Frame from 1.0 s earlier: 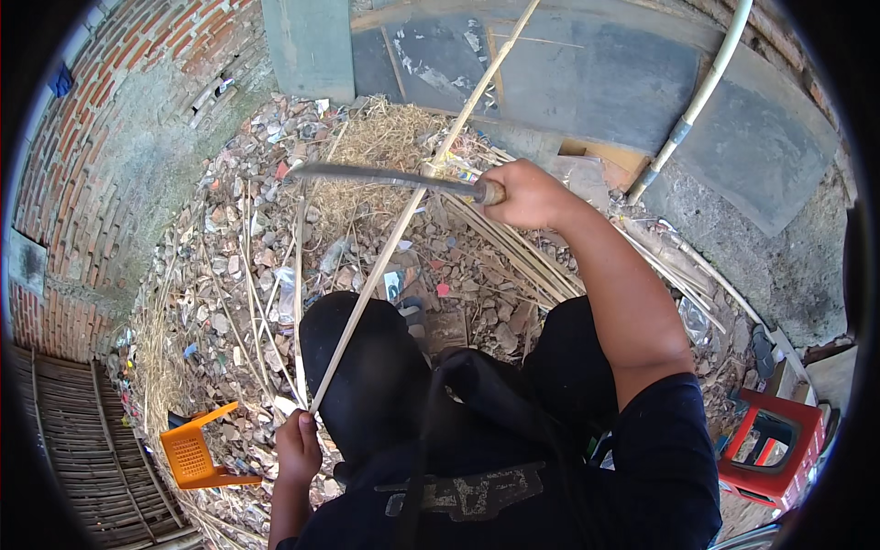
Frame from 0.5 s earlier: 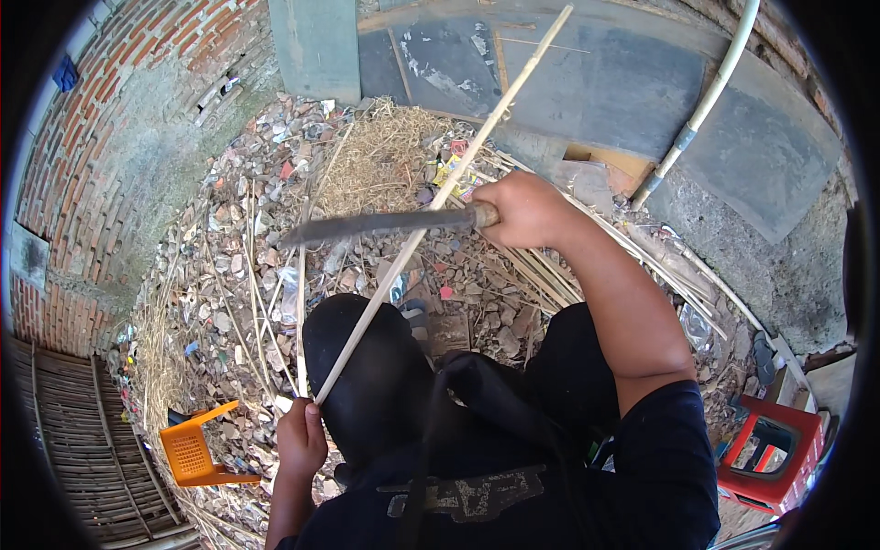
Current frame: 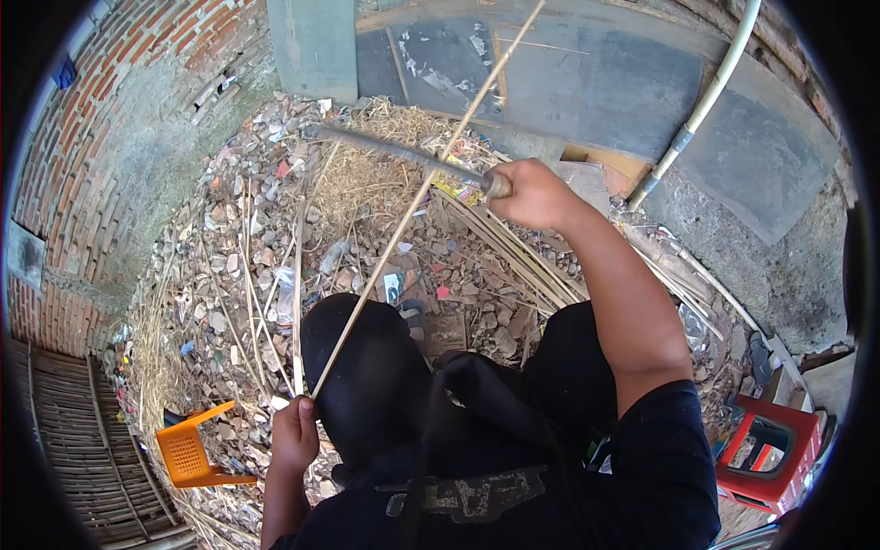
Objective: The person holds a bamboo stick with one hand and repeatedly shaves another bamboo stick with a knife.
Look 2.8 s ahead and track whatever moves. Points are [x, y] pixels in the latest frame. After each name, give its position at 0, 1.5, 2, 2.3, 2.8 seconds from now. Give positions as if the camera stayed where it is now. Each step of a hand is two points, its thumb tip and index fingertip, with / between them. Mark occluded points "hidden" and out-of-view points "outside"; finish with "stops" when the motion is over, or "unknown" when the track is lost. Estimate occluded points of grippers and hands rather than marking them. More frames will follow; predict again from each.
long bamboo stick: [421, 194] [441, 223] [455, 203] [452, 201] [434, 202]
machete knife with wooden handle: [408, 155] [447, 135] [425, 145] [401, 198] [399, 205]
right hand: [495, 206]/[492, 195] [523, 193]/[519, 183] [525, 190]/[520, 174] [508, 207]/[503, 194] [501, 216]/[497, 206]

